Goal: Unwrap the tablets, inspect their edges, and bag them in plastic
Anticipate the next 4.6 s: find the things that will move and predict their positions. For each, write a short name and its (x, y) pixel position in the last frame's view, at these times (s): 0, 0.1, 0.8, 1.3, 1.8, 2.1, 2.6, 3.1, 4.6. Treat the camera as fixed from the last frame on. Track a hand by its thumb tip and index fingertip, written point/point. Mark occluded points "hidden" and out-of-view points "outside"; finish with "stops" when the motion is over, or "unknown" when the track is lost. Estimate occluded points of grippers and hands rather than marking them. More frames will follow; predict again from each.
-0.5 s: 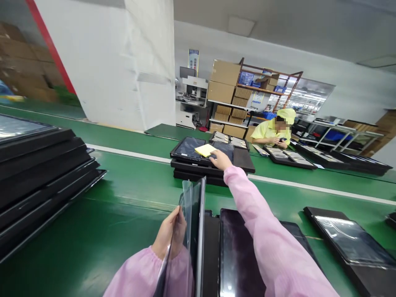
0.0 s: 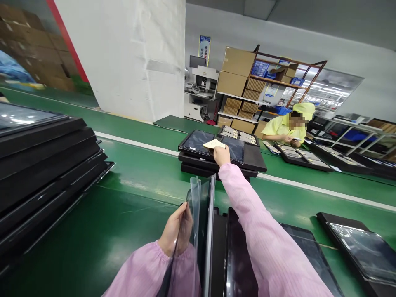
film-covered black tablet: (201, 243) (202, 244) (203, 246) (202, 246) (203, 247) (203, 247) (205, 247) (204, 247) (202, 260)
yellow sticker sheet: (214, 144) (213, 141) (201, 148) (202, 146) (202, 146) (203, 145) (203, 144) (203, 144) (203, 149)
right hand: (208, 152)/(211, 148) (209, 153)/(211, 148) (200, 157)/(201, 152) (195, 155)/(196, 150) (194, 154)/(197, 151) (194, 152)/(196, 150) (194, 150)/(197, 148) (193, 151)/(196, 149) (213, 200)/(212, 207)

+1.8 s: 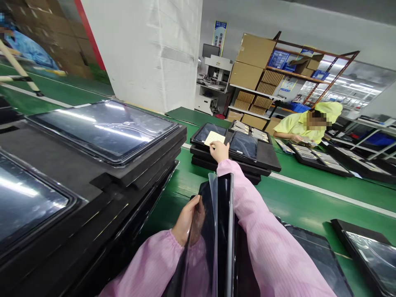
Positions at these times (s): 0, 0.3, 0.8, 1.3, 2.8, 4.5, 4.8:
film-covered black tablet: (213, 239) (214, 239) (215, 239) (214, 240) (212, 252) (213, 245) (225, 242)
right hand: (206, 147)/(209, 144) (206, 145)/(208, 143) (206, 143)/(209, 141) (205, 144)/(208, 142) (233, 197)/(232, 204) (237, 248)/(239, 208) (235, 262)/(235, 237)

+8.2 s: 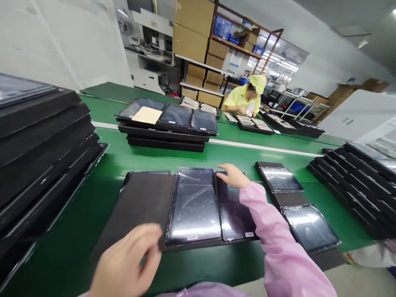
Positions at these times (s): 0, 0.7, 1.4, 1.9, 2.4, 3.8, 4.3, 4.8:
clear plastic film with label: (195, 205) (194, 206) (193, 195) (167, 203) (191, 201) stops
left hand: (157, 235)/(163, 232) (176, 240)/(173, 204) (171, 216)/(168, 208) (171, 212)/(164, 197) (177, 212)/(171, 189) (230, 235)/(230, 229) unknown
right hand: (215, 175)/(214, 169) (211, 180)/(213, 183) (186, 164)/(181, 159) (196, 162)/(191, 159) (241, 161)/(240, 156) (253, 190)/(250, 186) (274, 221)/(267, 220) (257, 243)/(252, 234)

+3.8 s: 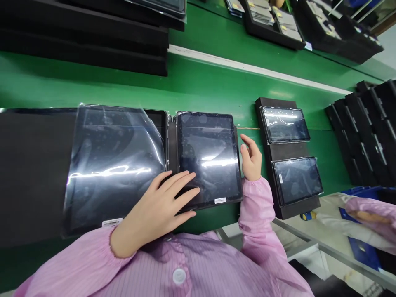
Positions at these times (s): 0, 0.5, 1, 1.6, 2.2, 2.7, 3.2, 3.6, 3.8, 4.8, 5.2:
film-covered black tablet: (121, 167) (121, 167) (121, 167) (121, 167) (121, 167) (121, 167) (121, 167) (118, 171) (108, 171) (117, 165) (117, 165)
film-covered black tablet: (209, 158) (209, 158) (209, 158) (209, 158) (209, 158) (209, 158) (209, 158) (204, 162) (204, 165) (184, 161) (188, 153)
clear plastic film with label: (209, 158) hidden hidden (204, 160) (98, 240) (208, 162) (208, 162) hidden hidden hidden hidden
right hand: (241, 143)/(238, 136) (258, 183)/(249, 180) (229, 208)/(226, 198) (228, 183)/(224, 184) (178, 282)/(177, 269) (239, 183)/(240, 172) (220, 170)/(232, 161) (219, 170)/(232, 159) (226, 169)/(233, 160) (221, 168)/(219, 155) (224, 170)/(226, 156)

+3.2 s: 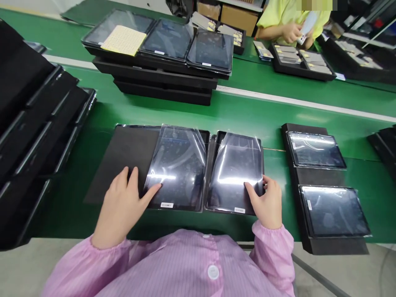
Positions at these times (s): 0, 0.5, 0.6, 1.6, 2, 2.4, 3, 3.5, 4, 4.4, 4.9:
film-covered black tablet: (236, 172) (233, 173) (234, 174) (223, 167) (225, 162) (226, 159) (225, 159) (228, 159) (229, 159) (223, 159) (223, 163)
left hand: (157, 184)/(143, 166) (158, 180)/(151, 166) (154, 176)/(151, 166) (183, 211)/(196, 200) (184, 206)/(195, 188) (180, 195)/(186, 192) (174, 187)/(180, 197) (180, 189)/(179, 199) (180, 191)/(182, 198) (185, 211)/(197, 192) (190, 213)/(199, 196)
right hand: (247, 181)/(257, 176) (247, 180)/(257, 174) (253, 180)/(259, 175) (249, 179)/(247, 169) (251, 182)/(253, 170) (250, 184)/(255, 175) (247, 183)/(254, 176) (248, 182)/(254, 175) (250, 183)/(255, 175) (250, 181)/(252, 173) (250, 181)/(253, 171)

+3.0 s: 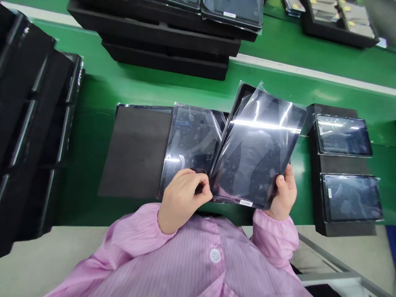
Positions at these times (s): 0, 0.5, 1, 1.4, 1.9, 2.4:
film-covered black tablet: (257, 148) (256, 147) (257, 148) (256, 149) (256, 153) (211, 178)
left hand: (198, 179)/(205, 190) (205, 181)/(203, 191) (206, 183)/(208, 190) (216, 206)/(227, 186) (224, 210)/(232, 191) (190, 159)/(190, 151)
right hand: (276, 174)/(281, 166) (278, 173)/(282, 164) (279, 174)/(282, 165) (279, 172)/(278, 162) (277, 171)/(278, 160) (245, 179)/(245, 165)

